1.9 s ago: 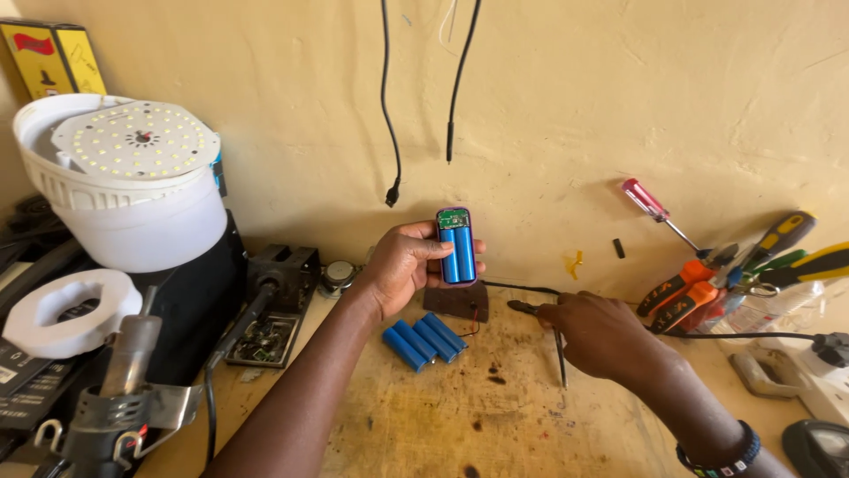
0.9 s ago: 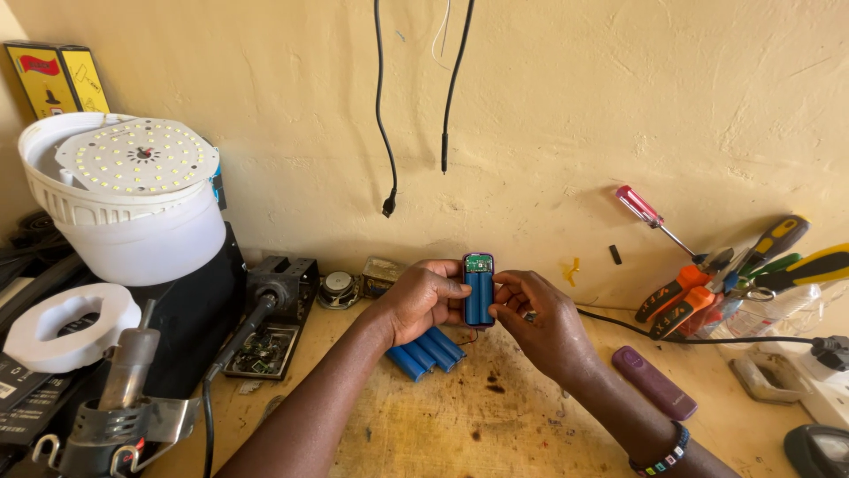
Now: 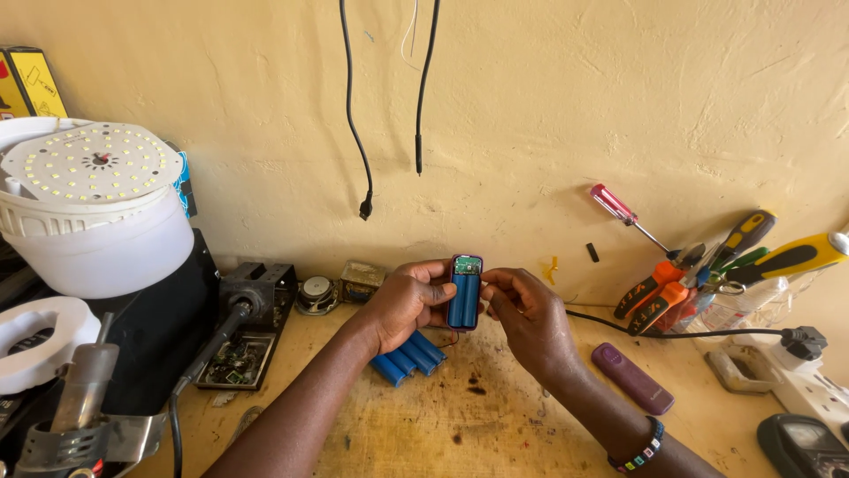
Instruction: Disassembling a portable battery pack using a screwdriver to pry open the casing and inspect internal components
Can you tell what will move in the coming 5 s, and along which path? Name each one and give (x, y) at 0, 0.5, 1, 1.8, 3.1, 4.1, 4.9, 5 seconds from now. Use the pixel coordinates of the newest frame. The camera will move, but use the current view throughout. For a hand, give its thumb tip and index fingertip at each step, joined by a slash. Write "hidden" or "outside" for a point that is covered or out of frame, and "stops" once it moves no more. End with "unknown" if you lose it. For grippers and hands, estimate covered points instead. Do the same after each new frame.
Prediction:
purple plastic casing tray: (466, 292) (471, 293) (470, 294) (462, 299) (464, 304) (472, 311) stops
blue battery pair with green circuit board: (464, 296) (475, 301) (475, 306) (461, 304) (462, 311) (470, 319) stops
thin metal prying tool: hidden hidden hidden (519, 302) (496, 289) (503, 295) (504, 288) (503, 288)
left hand: (463, 287)/(475, 264) (472, 296)/(479, 262) (477, 300)/(479, 257) (475, 291)/(478, 268) (486, 293)/(486, 277) (485, 302)/(483, 276) (489, 298)/(492, 280) (483, 296)/(490, 281)
right hand: (484, 290)/(481, 279) (484, 282)/(488, 273) (476, 292)/(488, 277) (519, 318)/(531, 308) (493, 288)/(498, 280) (497, 303)/(509, 298) stops

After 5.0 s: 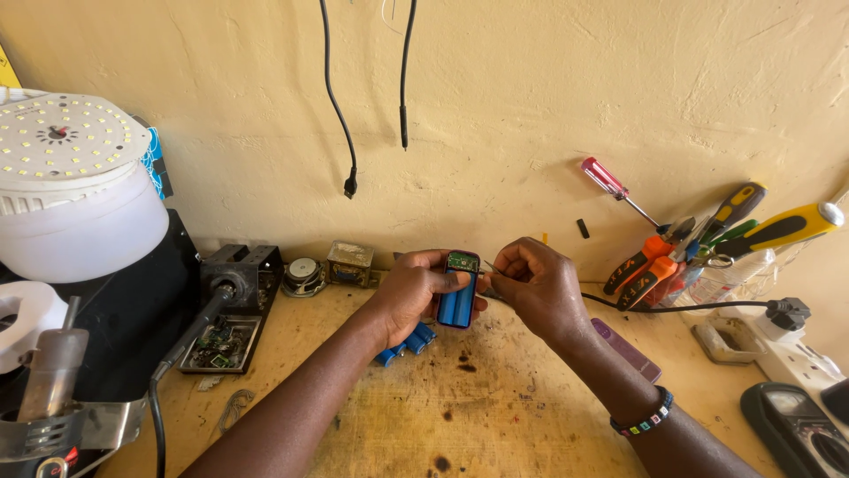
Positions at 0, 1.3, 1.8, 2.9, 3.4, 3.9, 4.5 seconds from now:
blue battery pair with green circuit board: (456, 297) (457, 303) (457, 303) (455, 301) (455, 299) (457, 300) (449, 282)
thin metal prying tool: (491, 268) (496, 273) (496, 274) (493, 274) (493, 267) (510, 287) (531, 310)
right hand: (485, 280)/(497, 274) (492, 279)/(502, 276) (492, 278)/(501, 275) (488, 279)/(501, 271) (485, 271)/(488, 258) (473, 278)/(484, 269) (494, 264)/(504, 251)

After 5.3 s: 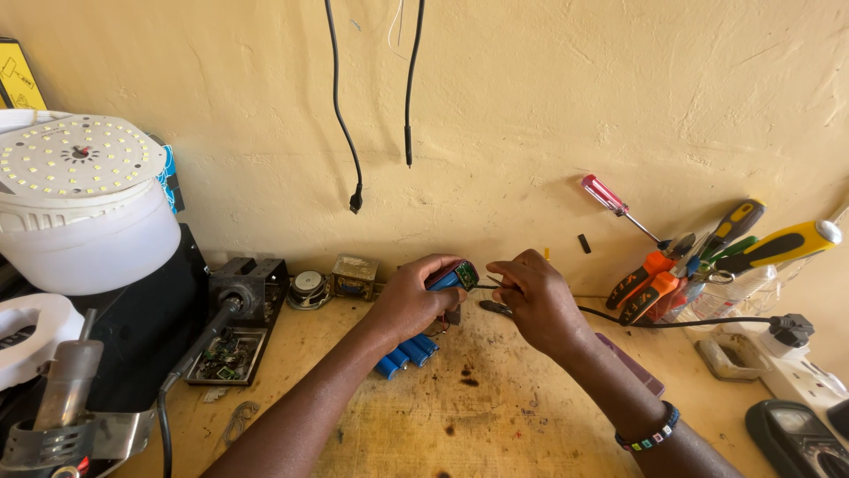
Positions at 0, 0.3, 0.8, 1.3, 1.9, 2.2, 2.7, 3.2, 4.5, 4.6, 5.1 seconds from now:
purple plastic casing tray: (451, 283) (449, 282) (447, 286) (452, 299) (452, 302) (452, 303) (457, 313) (459, 310) (457, 300) stops
blue battery pair with green circuit board: (450, 279) (448, 280) (444, 282) (446, 292) (447, 296) (448, 297) (451, 306) (454, 302) stops
thin metal prying tool: (501, 281) (500, 278) (520, 284) (555, 268) (548, 268) (544, 267) (543, 272) (517, 294) (495, 310) stops
left hand: (466, 294)/(466, 259) (469, 298)/(471, 258) (457, 274)/(453, 265) (454, 267)/(454, 275) (457, 269)/(454, 275) (459, 270)/(457, 279) (469, 282)/(461, 285) (472, 282)/(464, 282) (465, 274)/(464, 274) stops
right hand: (495, 291)/(489, 268) (496, 280)/(491, 271) (514, 288)/(502, 280) (508, 284)/(489, 293) (492, 291)/(482, 299) (484, 294)/(479, 306) (496, 304)/(489, 314) (500, 304)/(495, 306) (477, 314)/(479, 288) stops

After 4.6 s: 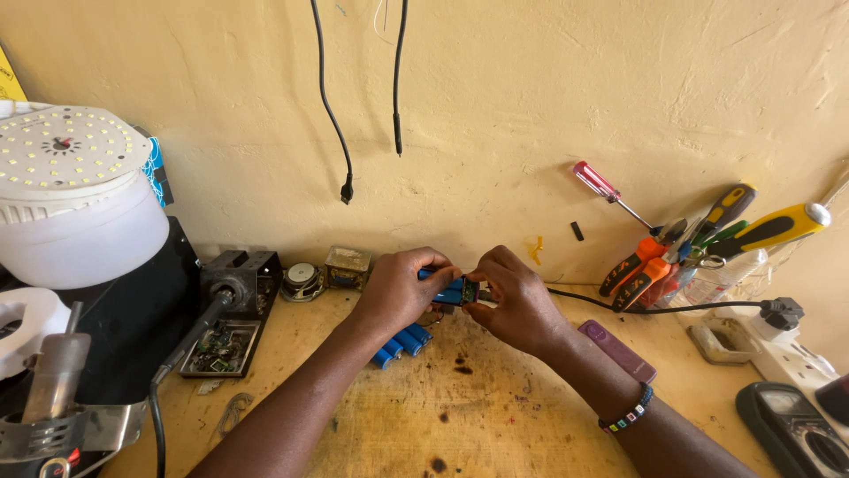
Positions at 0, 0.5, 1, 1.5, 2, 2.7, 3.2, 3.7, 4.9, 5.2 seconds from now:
purple plastic casing tray: (450, 292) (446, 291) (446, 286) (449, 278) (451, 267) (455, 260) (450, 251) (433, 265) hidden hidden
blue battery pair with green circuit board: (448, 288) (448, 290) (448, 288) (450, 289) (453, 287) (458, 282) (459, 280) (467, 295) (470, 309) (462, 301)
thin metal prying tool: (488, 303) (486, 305) (488, 306) (490, 305) hidden hidden hidden hidden hidden (519, 306)
left hand: (456, 268)/(455, 268) (457, 269)/(459, 268) (456, 268)/(458, 267) (449, 264)/(452, 261) (455, 272)/(450, 261) (467, 278)/(457, 257) (441, 251)/(438, 249) (421, 258)/(421, 252) (485, 309)/(487, 297) (479, 302)/(482, 278)
right hand: (469, 304)/(470, 280) (468, 307)/(471, 281) (465, 304)/(466, 279) (471, 302)/(473, 275) (489, 293)/(479, 261) (474, 279)/(487, 252) (477, 280)/(496, 259) (477, 289)/(494, 268) (494, 282)/(497, 259) (513, 247)/(494, 250)

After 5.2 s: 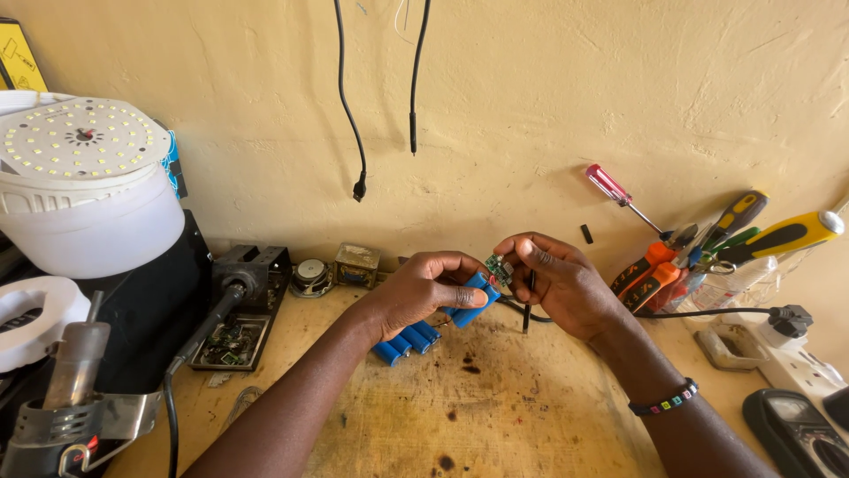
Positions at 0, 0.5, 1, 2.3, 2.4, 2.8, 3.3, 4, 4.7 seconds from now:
blue battery pair with green circuit board: (472, 299) (470, 297) (469, 292) (458, 245) stops
left hand: (490, 300)/(492, 276) (490, 291)/(483, 287) (481, 283)/(486, 269) (461, 257)/(456, 233) (462, 259)/(457, 234) (466, 263)/(456, 234) (468, 269)/(460, 239) (461, 251)/(450, 227) (466, 266)/(452, 233)
right hand: (524, 246)/(505, 249) (516, 254)/(511, 243) (518, 254)/(515, 242) (478, 296)/(481, 282) (481, 299)/(484, 284) (488, 294)/(490, 277) (508, 264)/(499, 251) (505, 259)/(497, 259) (518, 246)/(501, 250)

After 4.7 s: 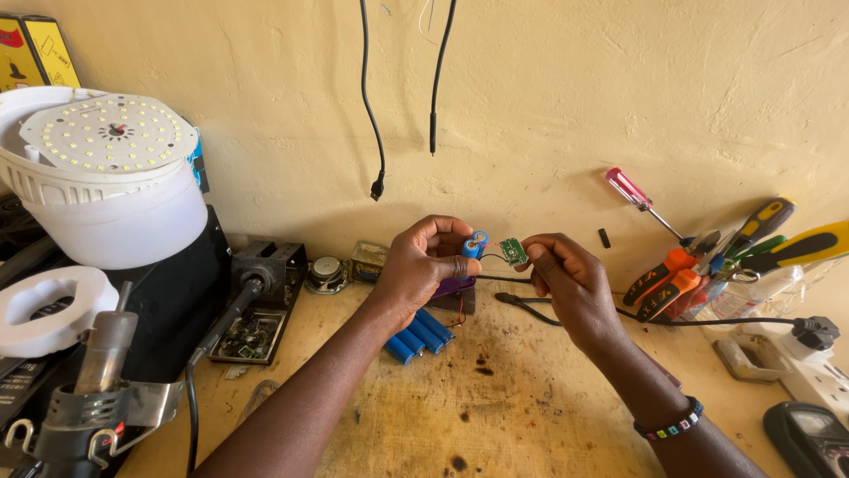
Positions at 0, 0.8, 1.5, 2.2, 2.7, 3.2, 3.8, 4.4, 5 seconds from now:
blue battery pair with green circuit board: (474, 248) (457, 244) (455, 246) (454, 247) (454, 248) (453, 245) (455, 247) (459, 236) (459, 240)
blue battery pair with loose wires: (430, 331) (430, 331) (430, 331) (428, 328) (440, 327) (442, 328) (441, 328) (468, 304) (468, 303)
left hand: (483, 267)/(469, 234) (469, 246)/(459, 214) (470, 241)/(461, 214) (470, 242)/(461, 216) (469, 244)/(462, 216) (467, 237)/(460, 212) (467, 240)/(460, 215) (476, 265)/(465, 218) (479, 271)/(468, 223)
right hand: (536, 248)/(518, 252) (491, 298)/(487, 296) (476, 323)/(467, 317) (483, 315)/(483, 315) (509, 296)/(512, 292) (457, 326)/(459, 295) (439, 362)/(442, 298) (477, 333)/(472, 277) (478, 333)/(473, 277)

